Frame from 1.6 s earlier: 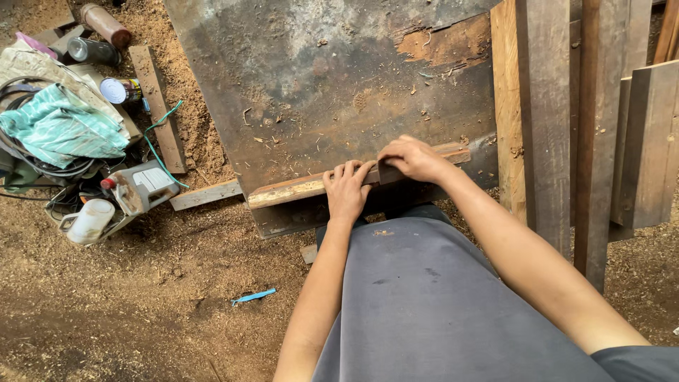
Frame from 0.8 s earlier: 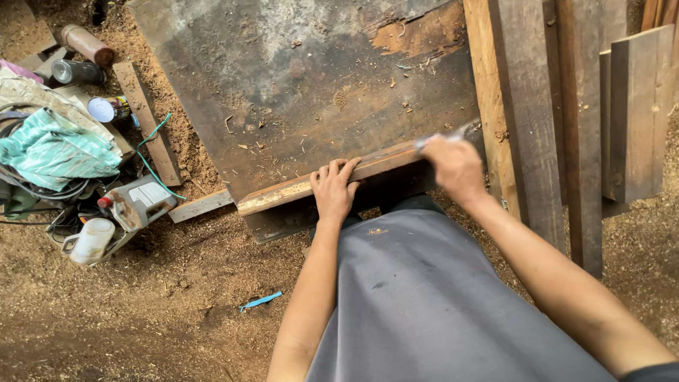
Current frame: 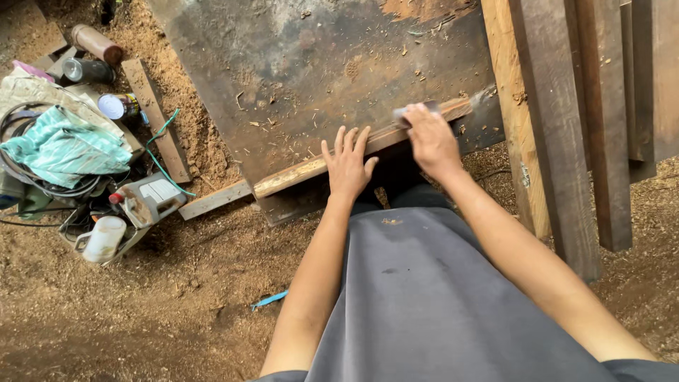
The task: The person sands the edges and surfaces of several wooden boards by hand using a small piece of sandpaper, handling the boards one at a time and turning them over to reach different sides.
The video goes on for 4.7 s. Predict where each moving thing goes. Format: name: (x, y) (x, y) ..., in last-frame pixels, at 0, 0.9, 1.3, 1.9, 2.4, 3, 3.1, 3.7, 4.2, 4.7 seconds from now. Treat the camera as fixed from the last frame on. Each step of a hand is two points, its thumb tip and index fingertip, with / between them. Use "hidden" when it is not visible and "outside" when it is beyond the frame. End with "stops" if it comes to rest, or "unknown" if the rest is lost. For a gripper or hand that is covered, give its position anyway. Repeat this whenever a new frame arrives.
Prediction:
wooden board with stepped edge: (363, 147) (368, 139) (374, 130) (367, 126) (363, 116) (376, 141) stops
small piece of dark sandpaper: (416, 114) (411, 112) (411, 96) (391, 116) (427, 84) (435, 113) (438, 124) (412, 122) stops
left hand: (376, 161)/(368, 130) (384, 160)/(362, 124) (385, 143)/(366, 115) (377, 139)/(361, 111) (379, 143)/(353, 98) (382, 165)/(369, 123) stops
right hand: (413, 132)/(409, 114) (408, 133)/(398, 118) (405, 118)/(396, 104) (392, 135)/(382, 118) (421, 102)/(414, 86) (432, 123)/(428, 117) (434, 135)/(429, 129) (409, 137)/(403, 131) stops

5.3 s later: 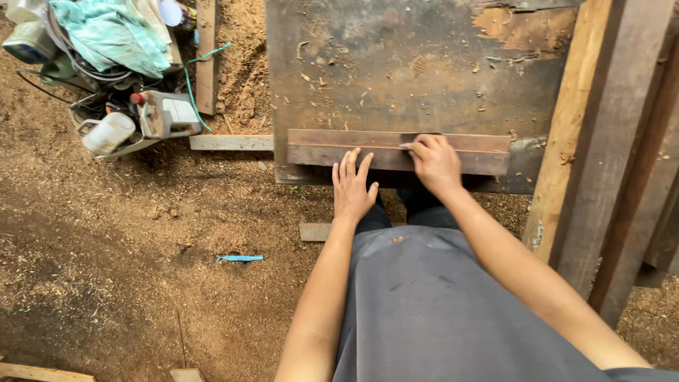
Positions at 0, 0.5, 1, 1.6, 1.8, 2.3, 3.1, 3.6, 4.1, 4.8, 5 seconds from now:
wooden board with stepped edge: (398, 152) (402, 153) (398, 150) (399, 155) (393, 153) (392, 154) (402, 156) (407, 156) (413, 147) (418, 130) (412, 128)
small piece of dark sandpaper: (420, 141) (350, 143) (337, 141) (344, 150) (366, 156) (391, 159) (430, 144) (454, 156) (502, 143) (482, 126) (474, 115)
left hand: (375, 184)/(368, 152) (334, 186)/(334, 161) (327, 196)/(330, 165) (320, 179)/(316, 149) (321, 179)/(318, 146) (335, 178)/(337, 146) (346, 178)/(348, 147) (380, 180)/(381, 149) (381, 168)/(386, 140) (398, 144)/(388, 115) (381, 150)/(368, 108)
right hand: (412, 153)/(411, 149) (343, 156)/(339, 149) (328, 150)/(325, 145) (337, 162)/(333, 151) (361, 168)/(362, 167) (384, 168)/(385, 165) (438, 146)/(433, 146) (456, 153)/(454, 152) (505, 144)/(509, 143) (477, 138)/(479, 135) (461, 119)/(464, 119)

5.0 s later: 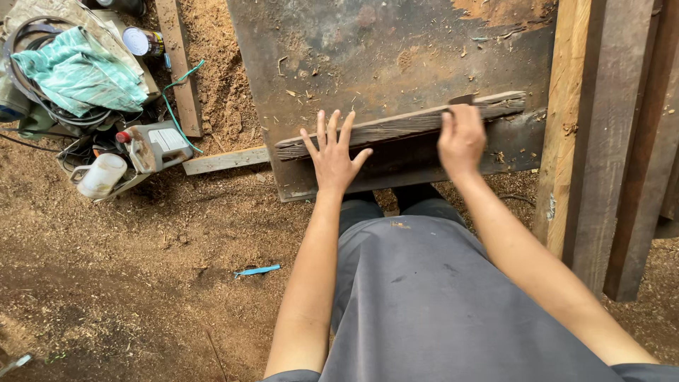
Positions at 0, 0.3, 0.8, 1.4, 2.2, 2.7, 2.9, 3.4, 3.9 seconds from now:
small piece of dark sandpaper: (460, 104) (370, 124) (349, 123) (307, 134) (325, 138) (390, 124) (366, 133) (433, 127) (400, 130)
left hand: (373, 153)/(352, 114) (348, 160)/(331, 120) (330, 161)/(315, 132) (307, 161)/(273, 131) (315, 166)/(286, 127) (341, 161)/(324, 123) (355, 165)/(338, 122) (406, 154)/(405, 106) (388, 158)/(368, 129)
right hand: (448, 110)/(450, 109) (366, 135)/(366, 135) (340, 136)/(344, 133) (305, 152)/(306, 145) (323, 155)/(321, 153) (385, 139)/(377, 134) (369, 151)/(363, 146) (444, 140)/(436, 136) (406, 147)/(403, 141)

